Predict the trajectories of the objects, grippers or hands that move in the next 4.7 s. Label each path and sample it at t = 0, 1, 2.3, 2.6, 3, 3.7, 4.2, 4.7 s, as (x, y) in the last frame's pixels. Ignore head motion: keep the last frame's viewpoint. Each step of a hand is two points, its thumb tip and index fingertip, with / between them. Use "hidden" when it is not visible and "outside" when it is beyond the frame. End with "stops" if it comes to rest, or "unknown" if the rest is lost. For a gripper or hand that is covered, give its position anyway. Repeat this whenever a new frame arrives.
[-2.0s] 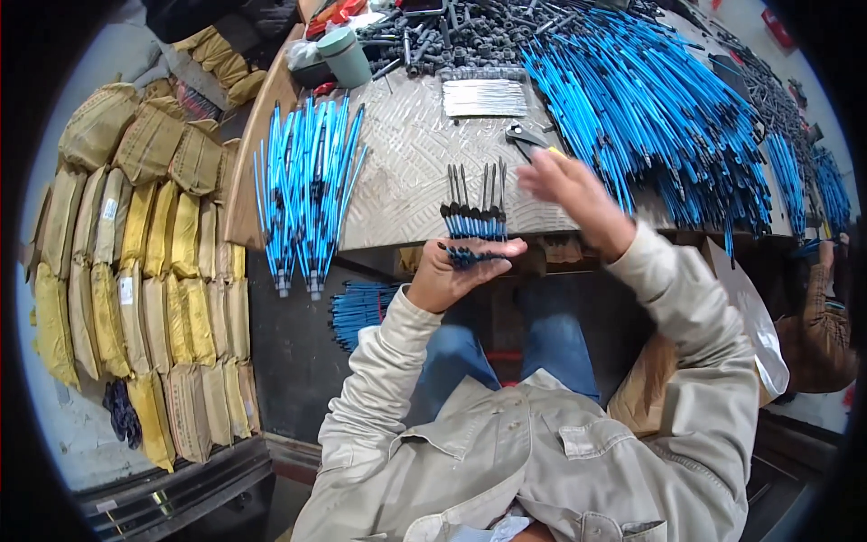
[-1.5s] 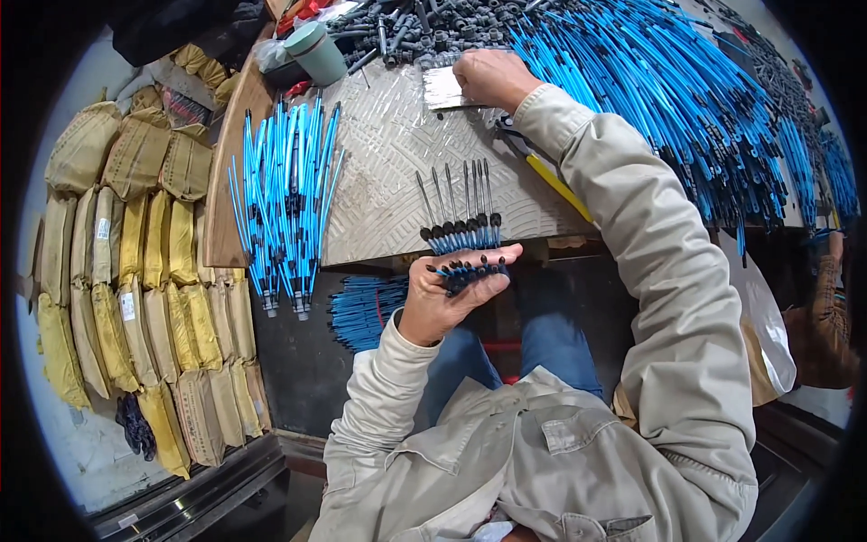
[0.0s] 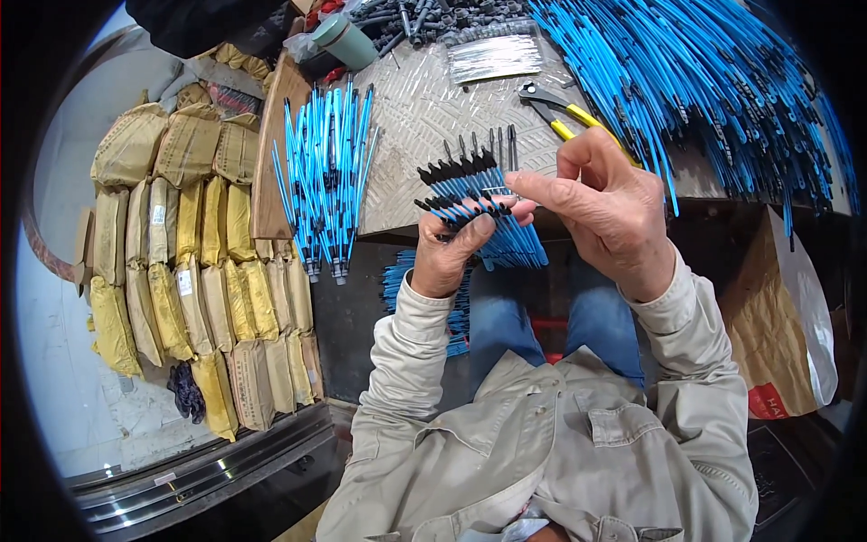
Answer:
bunch of blue umbrella ribs: (471, 194) (475, 197) (477, 202) (474, 202) (472, 202) (471, 205) (472, 212) (484, 229)
thin silver wire: (496, 191) (491, 200) hidden hidden (478, 211) (459, 217) (456, 216) (443, 222)
left hand: (489, 221)/(506, 203) (484, 224)/(499, 214) (493, 234)/(493, 217) (497, 237)/(496, 219) (496, 242)/(497, 213) (485, 256)/(492, 221) (433, 240)/(488, 219) (490, 248)/(506, 224)
right hand: (548, 195)/(517, 178) (529, 201)/(508, 187) (522, 214)/(500, 196) (529, 212)/(500, 193) (523, 223)/(494, 200) (518, 217)/(486, 206) (519, 213)/(484, 205) (507, 211)/(470, 197)

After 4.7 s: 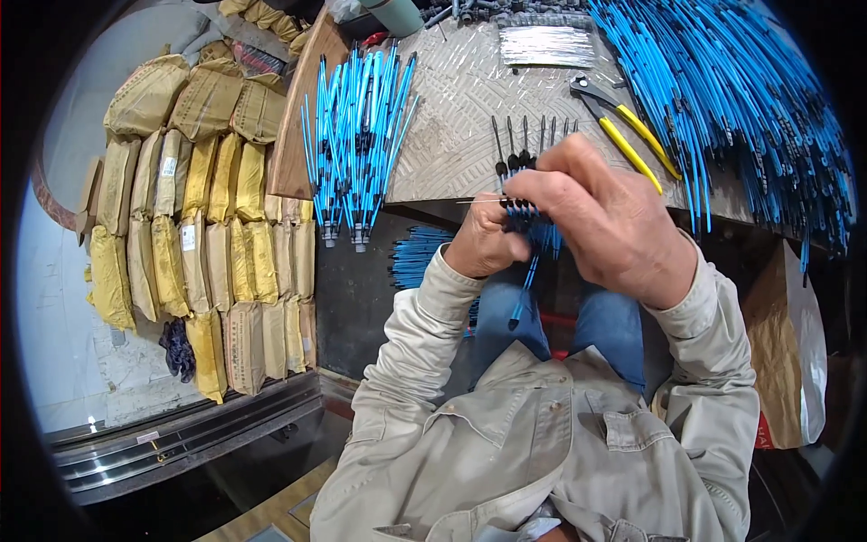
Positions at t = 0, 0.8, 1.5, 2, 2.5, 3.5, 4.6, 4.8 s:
bunch of blue umbrella ribs: (526, 214) (522, 179) (523, 172) (522, 177) (523, 175) (525, 181) stops
thin silver wire: (496, 199) (524, 180) (513, 176) (505, 177) (507, 177) (517, 189) (516, 198) (514, 198)
thin silver wire: hidden hidden (567, 161) (568, 167) (568, 164) (569, 178) hidden hidden
left hand: (532, 234)/(547, 212) (556, 215)/(552, 216) (553, 209)/(525, 228) (554, 214)/(556, 213) (553, 218)/(560, 212) (556, 225)/(551, 214) (549, 233)/(556, 227) (548, 231)/(558, 217)
right hand: (562, 199)/(530, 178) (546, 34)/(550, 33) (590, 144)/(575, 126) (592, 148)/(575, 127) (574, 157)/(554, 142) (559, 169)/(567, 166) (556, 164)/(569, 165) (550, 168)/(563, 166)

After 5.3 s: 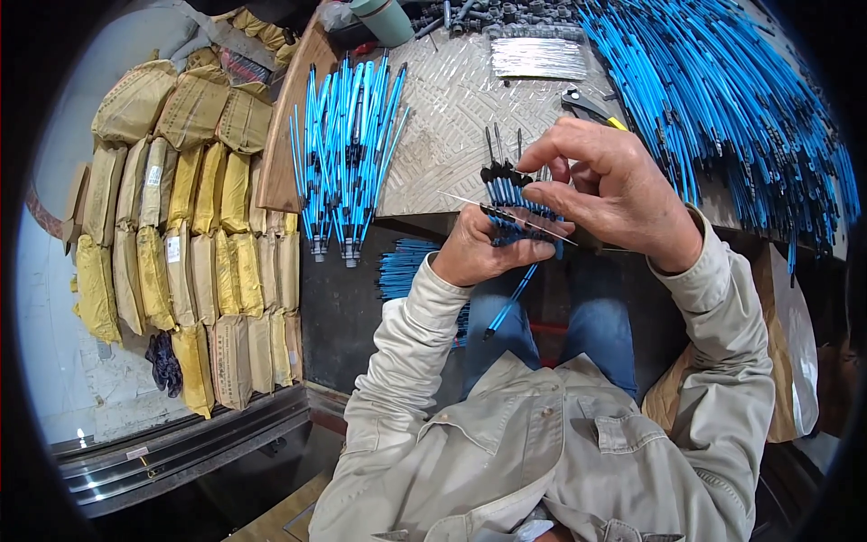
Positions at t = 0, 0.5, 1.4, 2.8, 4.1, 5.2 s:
bunch of blue umbrella ribs: (518, 201) (513, 199) (507, 205) (524, 212) (526, 255) (517, 239)
thin silver wire: (508, 217) (511, 218) (511, 231) (518, 239) (515, 340) (527, 266)
thin silver wire: hidden hidden hidden (520, 192) (542, 309) (540, 244)
left hand: (548, 253)/(558, 227) (547, 257)/(558, 234) (545, 265)/(558, 244) (545, 259)/(566, 238) (540, 303)/(561, 276) (517, 295)/(547, 249)
right hand: (535, 192)/(531, 166) (528, 186)/(522, 159) (509, 210)/(512, 175) (546, 199)/(520, 157) (539, 234)/(515, 180) (519, 195)/(499, 150)

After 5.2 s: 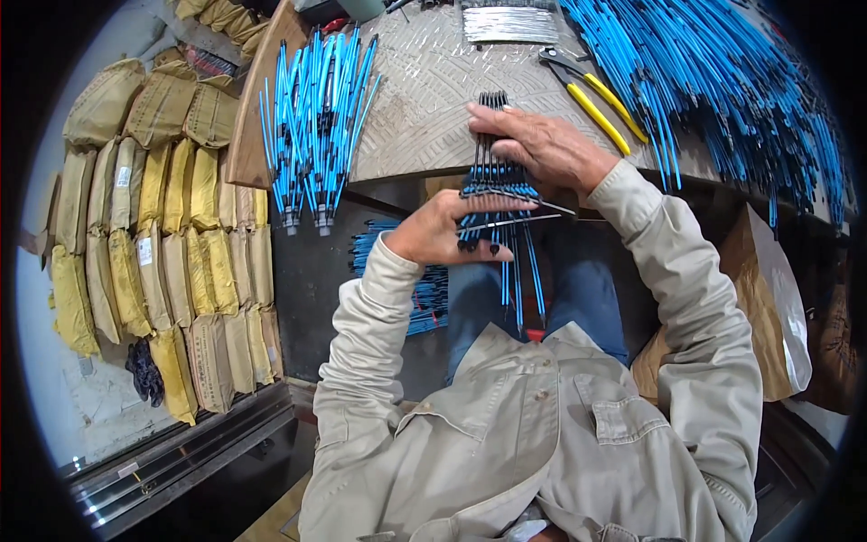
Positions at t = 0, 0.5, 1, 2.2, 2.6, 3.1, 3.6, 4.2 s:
bunch of blue umbrella ribs: (497, 196) (496, 204) (500, 205) (509, 207) (501, 212) (503, 209) (513, 211) (514, 210)
thin silver wire: (509, 222) (493, 197) (515, 208) (527, 235) (508, 256) (513, 254) (541, 251) (552, 238)
thin silver wire: (522, 199) (496, 176) (521, 187) (530, 218) (508, 241) (513, 239) (544, 233) (553, 222)
left hand: (500, 253)/(529, 203) (449, 274)/(457, 198) (476, 235)/(515, 149) (478, 208)/(522, 150) (478, 189)/(520, 153) (480, 177)/(521, 152) (479, 217)/(523, 151) (489, 221)/(527, 149)
right hand: (497, 154)/(474, 112) (492, 128)/(474, 103) (489, 105)/(481, 100) (531, 105)/(525, 98) (537, 107)/(536, 100) (536, 103)/(528, 98) (534, 98)/(522, 93) (543, 96)/(536, 87)

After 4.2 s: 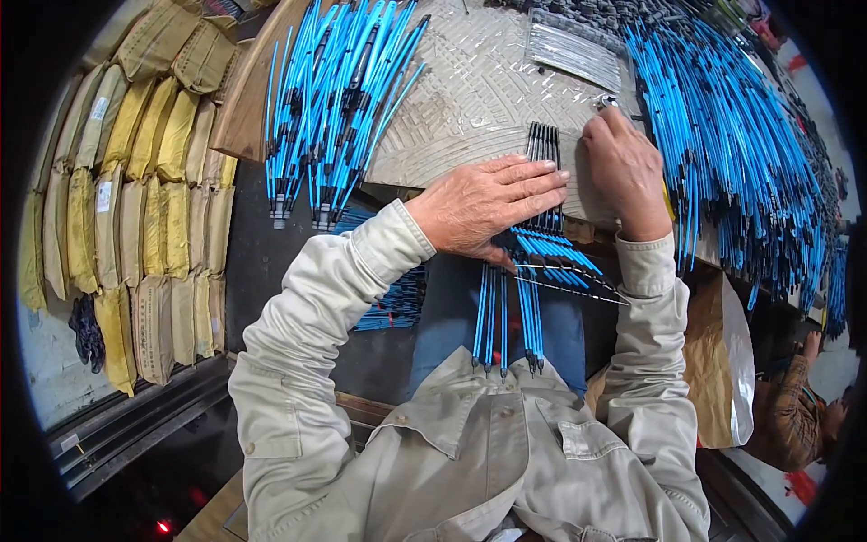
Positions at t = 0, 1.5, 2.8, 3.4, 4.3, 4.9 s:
bunch of blue umbrella ribs: (535, 251) (525, 254) (559, 254) (591, 334) (586, 334) (599, 326)
thin silver wire: (566, 289) hidden hidden (628, 302) (613, 302) (614, 291)
thin silver wire: (572, 272) hidden hidden (638, 289) (619, 290) (620, 279)
left hand: (501, 253)/(568, 195) (533, 243)/(562, 169) (556, 272)/(584, 214) (573, 352)/(578, 338) (576, 300)/(584, 292) (502, 23)/(491, 9)
right hand: (589, 139)/(585, 127) (539, 268)/(551, 263) (561, 239)/(553, 208) (600, 326)/(581, 314) (583, 324)/(565, 312) (596, 310)/(577, 315)

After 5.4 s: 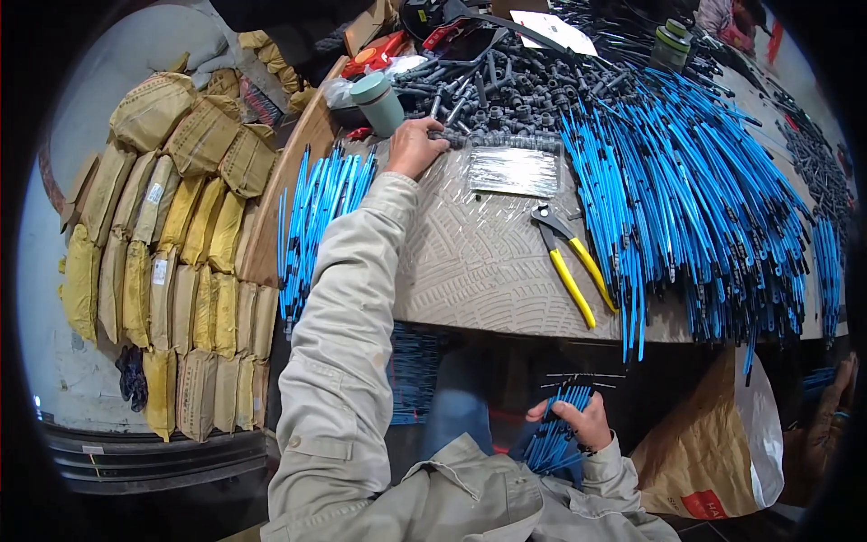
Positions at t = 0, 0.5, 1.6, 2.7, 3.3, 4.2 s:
bunch of blue umbrella ribs: (561, 420) (561, 444) (544, 464) hidden (542, 468) (538, 478)
thin silver wire: (577, 385) (577, 413) (563, 431) hidden (567, 435) (559, 449)
thin silver wire: (584, 375) (588, 402) (572, 421) hidden (572, 426) (562, 442)
gray plastic umbrella hub: hidden (504, 314) (519, 411) (519, 425) (528, 429) (520, 436)
left hand: (446, 142)/(437, 126) (492, 286)/(511, 282) (503, 405)/(524, 387) (499, 425)/(524, 399) (522, 454)/(524, 412) (525, 457)/(521, 423)
right hand: (555, 405)/(541, 409) (555, 435)/(538, 436) (534, 457)/(524, 438) unknown

